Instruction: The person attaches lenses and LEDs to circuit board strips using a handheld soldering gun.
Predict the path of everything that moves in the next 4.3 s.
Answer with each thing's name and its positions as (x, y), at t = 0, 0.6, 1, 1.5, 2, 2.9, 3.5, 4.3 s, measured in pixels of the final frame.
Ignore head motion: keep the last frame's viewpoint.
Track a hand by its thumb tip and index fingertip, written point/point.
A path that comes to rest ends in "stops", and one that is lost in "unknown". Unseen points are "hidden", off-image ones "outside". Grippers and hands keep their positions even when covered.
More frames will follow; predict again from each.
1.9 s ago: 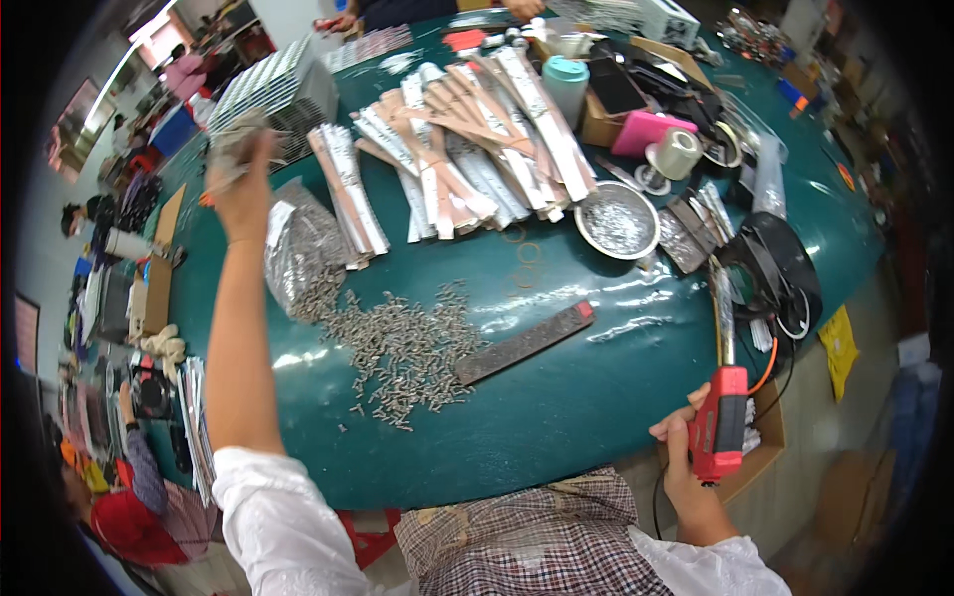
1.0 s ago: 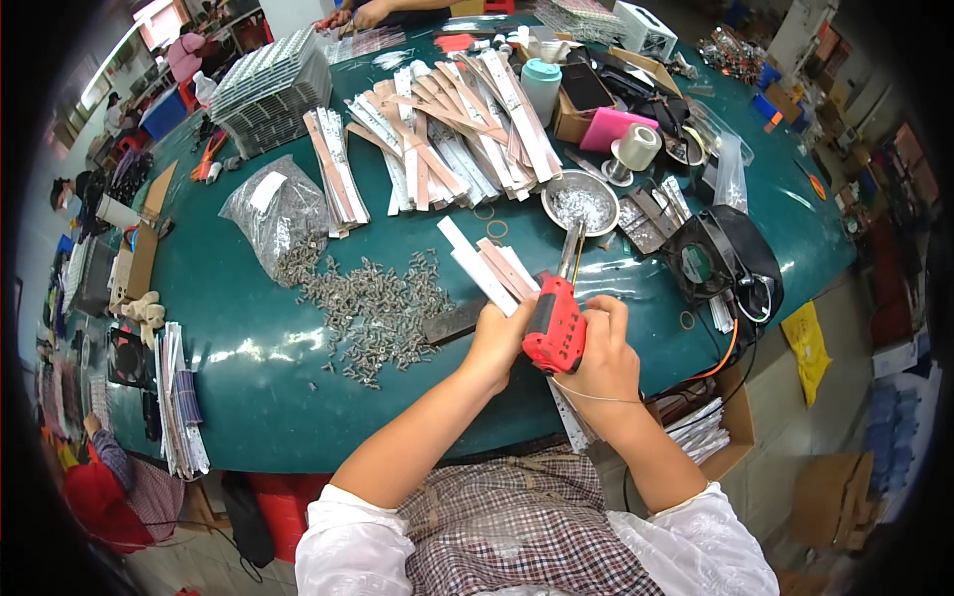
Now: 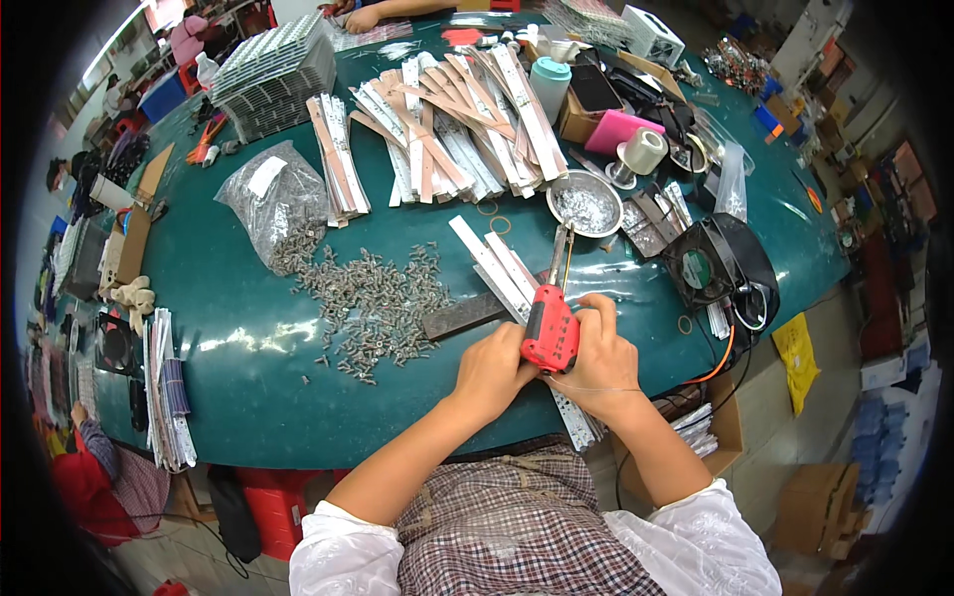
red soldering gun: (550, 320) (565, 333) (570, 325) (648, 314) (587, 313) (492, 311) (533, 330) (531, 355)
bundle of white and copper circuit strips: (522, 302) (541, 337) stops
white LED circuit strip: hidden (490, 333) (490, 333) (490, 333) (490, 333) (467, 298) (480, 363) (469, 370)
small metal component: hidden hidden hidden hidden hidden (418, 391) (441, 395) (461, 398)
left hand: (534, 357)/(524, 339) (436, 181)/(428, 188) (494, 209)/(491, 185) (409, 369)/(405, 365) (423, 361)/(420, 356) (411, 393)/(410, 381) (432, 393)/(437, 384) (449, 397)/(459, 392)
right hand: (544, 366)/(576, 319) (555, 365)/(586, 329) (558, 373)/(594, 321) (629, 351)/(659, 309) unknown

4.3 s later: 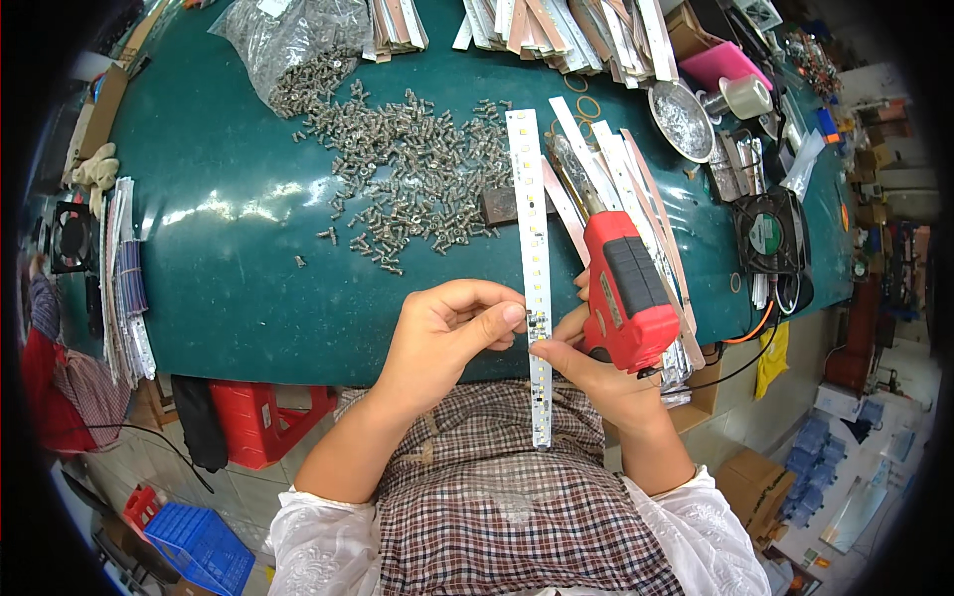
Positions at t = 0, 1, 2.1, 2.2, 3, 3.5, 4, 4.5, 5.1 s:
red soldering gun: (623, 276) (664, 310) (633, 396) (633, 396) (707, 348) (633, 249) (767, 263) (809, 321) (808, 362)
white LED circuit strip: (535, 276) (517, 261) (517, 261) (517, 261) (518, 262) (523, 260) (246, 255) (216, 258) (212, 249)
white LED circuit strip: hidden hidden hidden hidden hidden hidden (700, 239) (751, 315) (766, 348)
small metal component: (526, 313) (513, 274) (510, 265) (510, 266) hidden hidden hidden hidden hidden
left hand: (514, 309)/(521, 303) (507, 266)/(504, 269) (499, 273)/(508, 255) (500, 273)/(509, 255) (503, 279)/(512, 254) (525, 298)/(526, 247) (243, 264)/(236, 210) (207, 262)/(188, 221) (213, 256)/(201, 271)
right hand: (535, 351)/(581, 279) (576, 349)/(605, 316) (584, 423)/(586, 399) (584, 423)/(586, 398) (631, 362)/(662, 335) (614, 282)/(649, 251) (686, 275)/(726, 251) (754, 320)/(784, 290) (738, 366)/(783, 327)

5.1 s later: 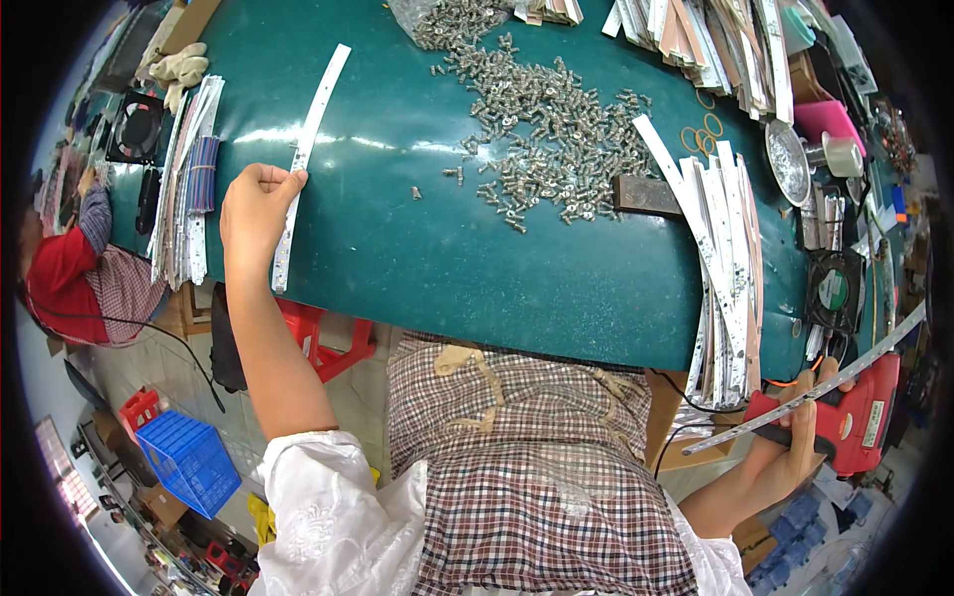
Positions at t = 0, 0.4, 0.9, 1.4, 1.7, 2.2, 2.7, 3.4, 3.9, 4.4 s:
red soldering gun: (853, 410) (834, 393) (823, 374) (737, 260) (727, 259) (652, 227) (655, 225) (621, 208) (669, 230) (653, 202)
white LED circuit strip: (820, 390) (808, 357) (789, 331) (665, 261) (656, 245) (653, 137) stops
small metal component: (416, 192) (416, 192) (411, 190) (492, 229) (548, 259) (580, 270) (581, 273) (577, 252) (560, 262) hidden
small metal component: (453, 173) (453, 173) (453, 173) (453, 173) (453, 173) (453, 173) (453, 173) (453, 173) (452, 174) (570, 236)
left hand: (300, 174)/(281, 187) (299, 179)/(275, 186) (409, 198)/(408, 184) (409, 204)/(399, 198) (536, 241)/(532, 245) (577, 257)/(573, 258) (573, 270)/(564, 262) (545, 254)/(537, 242) (435, 181)/(434, 167) (552, 251)/(545, 232)
right hand: (799, 399)/(839, 374) (769, 389)/(818, 352) (745, 383)/(799, 339) (673, 287)/(714, 264) (632, 296)/(681, 258) (586, 280)/(628, 225) (599, 277)/(630, 225) (597, 254)/(622, 207) (621, 262)/(652, 213) (572, 264)/(615, 213)

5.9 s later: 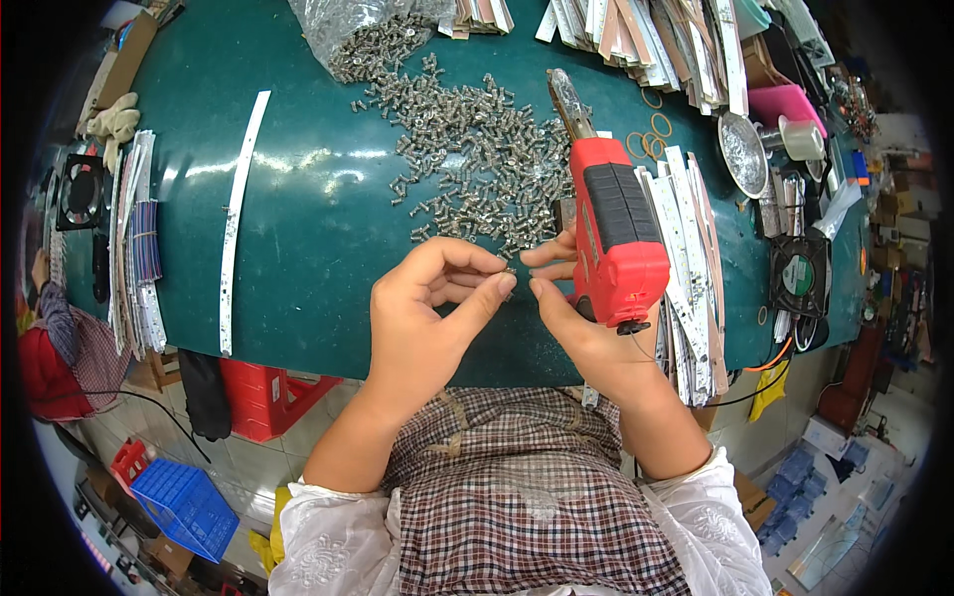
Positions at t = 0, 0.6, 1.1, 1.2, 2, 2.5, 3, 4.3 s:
red soldering gun: (613, 221) (618, 230) (596, 258) (588, 262) (596, 245) (618, 239) (541, 239) (600, 224)
small metal component: (508, 271) (521, 282) (524, 292) (519, 294) (520, 291) (522, 292) hidden (522, 283)
left hand: (502, 283)/(489, 262) (508, 294)/(499, 276) (515, 298)/(506, 283) (510, 296)/(505, 288) (504, 296)/(501, 279) (498, 293)/(500, 272) (460, 297)/(457, 282) (508, 293)/(502, 281)
right hand: (535, 285)/(573, 231) (533, 282)/(572, 234) (517, 308)/(566, 246) (514, 313)/(558, 251) (542, 290)/(567, 236) (539, 307)/(569, 247) (525, 278)/(560, 231) (534, 298)/(566, 245)

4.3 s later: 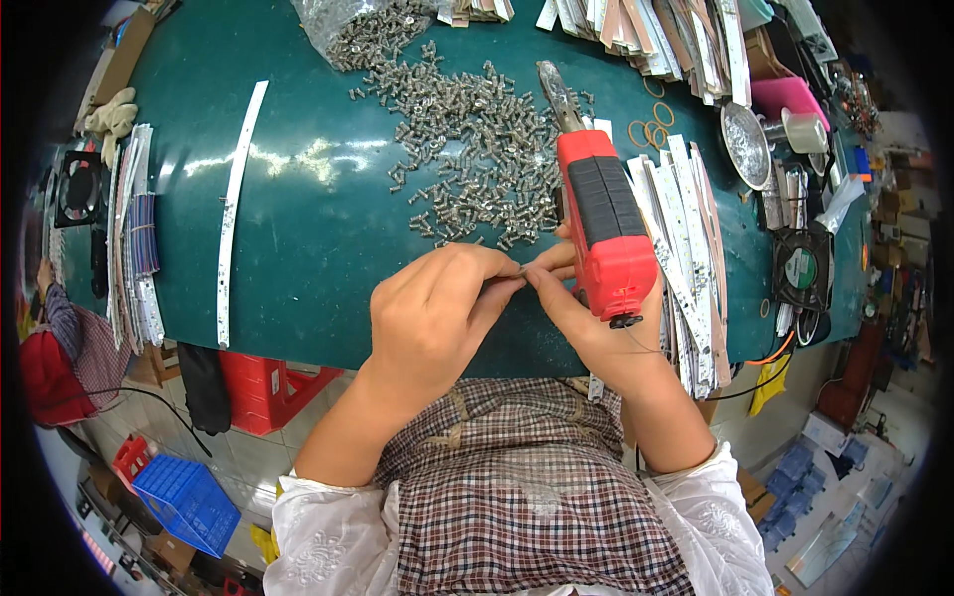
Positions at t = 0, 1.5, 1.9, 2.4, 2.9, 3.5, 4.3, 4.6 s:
red soldering gun: (602, 212) (669, 306) (627, 296) (680, 304) (694, 335) (693, 341) (680, 352) (678, 352)
white LED circuit strip: (604, 130) (604, 130) (604, 130) (623, 265) (625, 288) stops
small metal component: hidden hidden hidden (459, 314) (604, 307) (605, 299) (608, 311) (607, 314)
left hand: (509, 282)/(503, 269) (459, 244)/(459, 234) (373, 304)/(354, 299) (447, 319)/(436, 309) (591, 309)/(584, 287) (595, 300)/(586, 280) (601, 310)/(593, 287) (601, 316)/(596, 293)
right hand: (535, 287)/(567, 233) (633, 318)/(668, 294) (600, 310)/(647, 284) (611, 314)/(666, 289) (594, 354)/(641, 324) (596, 352)/(639, 325) (586, 359)/(631, 333) (580, 363)/(628, 333)

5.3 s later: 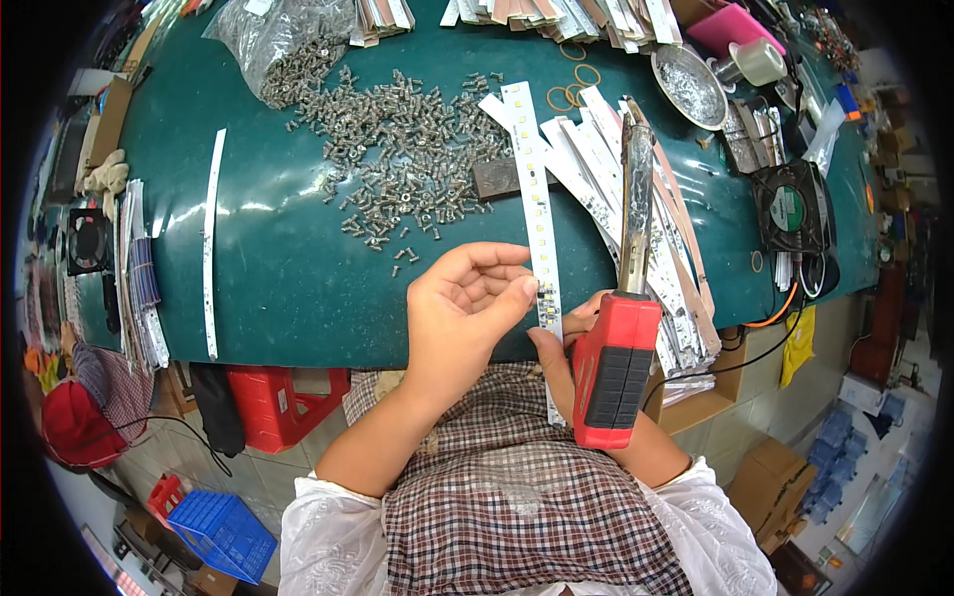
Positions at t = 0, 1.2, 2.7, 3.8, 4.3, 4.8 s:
red soldering gun: (617, 355) (676, 391) (658, 273) (647, 297) (622, 305) (685, 366)
white LED circuit strip: (543, 253) (515, 241) (539, 228) (532, 241) (522, 242) (519, 245)
small metal component: (537, 283) (504, 246) (527, 264) (525, 273) (521, 271) (509, 249)
left hand: (528, 279)/(520, 258) (491, 262)/(487, 231) (512, 263)/(510, 249) (517, 274)/(510, 250) (513, 264)/(511, 242) (493, 256)/(488, 223)
right hand: (525, 346)/(569, 314) (606, 415)/(611, 395) (540, 318)/(593, 264) (536, 328)/(579, 284) (526, 308)/(569, 286) (607, 389)/(618, 360)

